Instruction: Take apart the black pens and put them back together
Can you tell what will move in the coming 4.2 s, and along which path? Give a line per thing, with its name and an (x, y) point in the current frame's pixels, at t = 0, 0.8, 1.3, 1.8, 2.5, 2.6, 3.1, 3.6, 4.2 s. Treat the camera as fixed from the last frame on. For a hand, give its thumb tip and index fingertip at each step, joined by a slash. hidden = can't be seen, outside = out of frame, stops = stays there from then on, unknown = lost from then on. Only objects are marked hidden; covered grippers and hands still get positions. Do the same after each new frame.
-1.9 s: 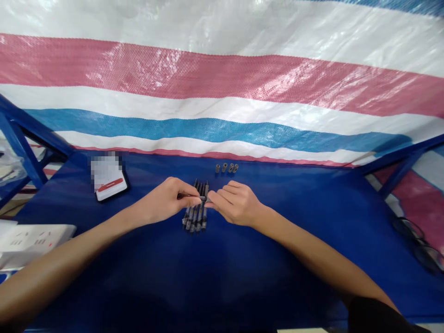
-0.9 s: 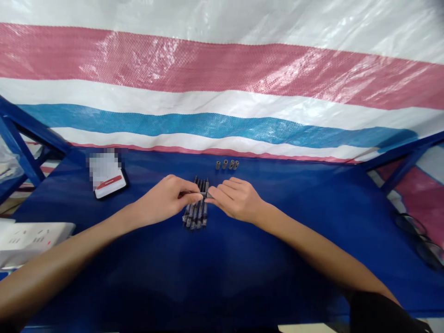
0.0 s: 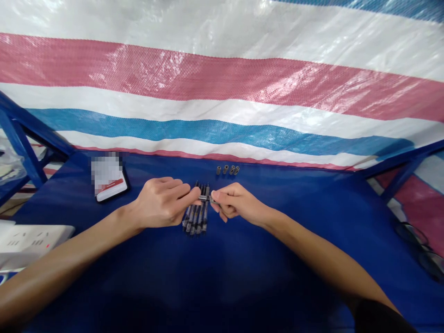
black pen with clear barrel: (203, 197) (199, 198) (201, 198) (201, 191) (197, 191) (196, 189) (195, 186) (185, 178) (184, 203)
gray pen grip section: (214, 199) (216, 200) (217, 200) (215, 196) (216, 191) (217, 188) (223, 182) (235, 171) (246, 167)
left hand: (199, 199)/(194, 198) (199, 200)/(183, 210) (193, 198)/(194, 196) (197, 192)/(190, 197) (201, 191)/(182, 200) (202, 188)/(182, 197) (197, 184)/(180, 194) (184, 179)/(178, 187) (190, 197)/(178, 207)
right hand: (211, 193)/(219, 213) (209, 202)/(209, 206) (211, 192)/(217, 211) (214, 186)/(222, 205) (215, 188)/(224, 194) (215, 187)/(226, 191) (225, 180)/(228, 183) (235, 173)/(233, 169) (246, 167)/(246, 165)

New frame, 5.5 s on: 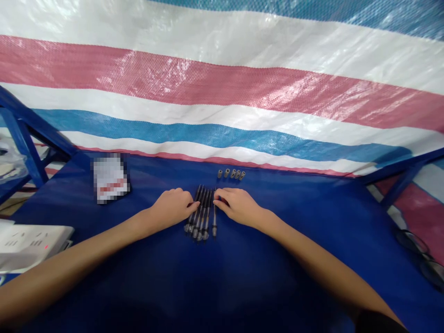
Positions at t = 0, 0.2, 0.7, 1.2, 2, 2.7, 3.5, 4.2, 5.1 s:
black pen with clear barrel: (214, 212) (214, 212) (216, 210) (224, 211) (225, 209) (212, 195) (210, 203) (208, 202) (209, 209)
gray pen grip section: hidden hidden (216, 194) (220, 193) (222, 190) (223, 196) (218, 204) hidden hidden
left hand: (198, 201)/(187, 212) (200, 200)/(189, 211) (205, 198)/(193, 209) (207, 202)/(194, 211) (204, 199)/(198, 206) (204, 193)/(211, 190) (205, 205)/(211, 199) (206, 199)/(207, 203) (204, 207)/(205, 206)
right hand: (215, 201)/(217, 203) (215, 200)/(221, 202) (217, 198)/(224, 202) (220, 199)/(224, 203) (221, 195)/(229, 206) (221, 197)/(219, 199) (216, 205)/(217, 205) (216, 200)/(212, 200) (215, 208)/(212, 206)

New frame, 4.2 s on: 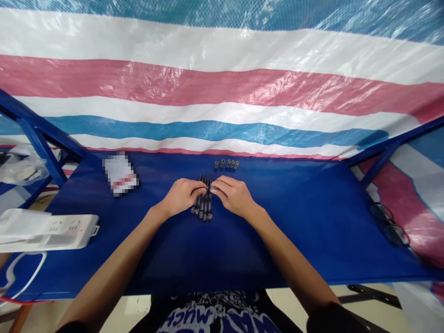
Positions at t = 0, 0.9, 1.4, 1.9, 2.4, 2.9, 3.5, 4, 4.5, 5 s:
right hand: (214, 187)/(211, 187) (213, 193)/(211, 192) (217, 191)/(213, 188) (215, 193)/(212, 189) (215, 192)/(214, 189) (215, 193)/(213, 192) (215, 196)/(214, 195) (215, 198)/(213, 196) (213, 195)/(211, 192) (213, 194)/(211, 192)

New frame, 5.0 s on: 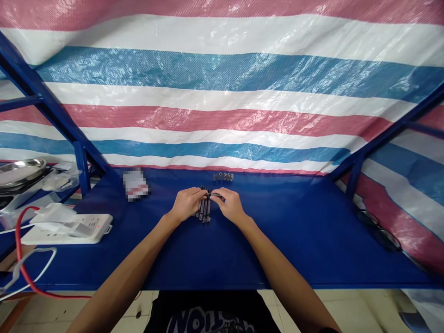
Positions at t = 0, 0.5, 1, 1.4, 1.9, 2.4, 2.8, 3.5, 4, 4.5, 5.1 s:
black pen with clear barrel: (208, 194) (209, 194) (209, 182) (209, 183) (209, 188) (211, 186) stops
gray pen grip section: (216, 194) hidden hidden hidden hidden hidden hidden (215, 183) stops
left hand: (204, 194)/(208, 194) (204, 195)/(209, 195) (207, 181)/(209, 182) (207, 182)/(209, 181) (206, 187)/(210, 188) (207, 183)/(211, 184) (206, 185)/(209, 184) (204, 182)/(205, 184) (205, 183)/(207, 187) stops
right hand: (211, 195)/(209, 195) (212, 196)/(212, 197) (213, 182)/(213, 182) (213, 182)/(212, 182) (214, 188)/(212, 189) (216, 185)/(216, 191) (215, 185)/(216, 192) (211, 184)/(215, 192) (212, 185)/(210, 185) stops

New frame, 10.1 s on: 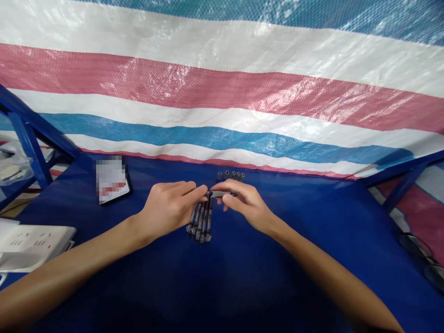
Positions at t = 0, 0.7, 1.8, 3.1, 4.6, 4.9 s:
black pen with clear barrel: (207, 194) (210, 197) (206, 193) (202, 207) (196, 189) (193, 185)
gray pen grip section: (219, 194) (220, 198) (217, 194) (220, 210) (227, 202) (227, 199)
left hand: (200, 195)/(206, 192) (196, 195)/(210, 191) (199, 192)/(204, 192) (204, 209)/(191, 223) (199, 188)/(198, 191) (197, 187)/(197, 188)
right hand: (221, 194)/(212, 192) (216, 199)/(216, 204) (220, 197)/(213, 199) (230, 212)/(215, 209) (229, 202)/(227, 204) (230, 200)/(230, 202)

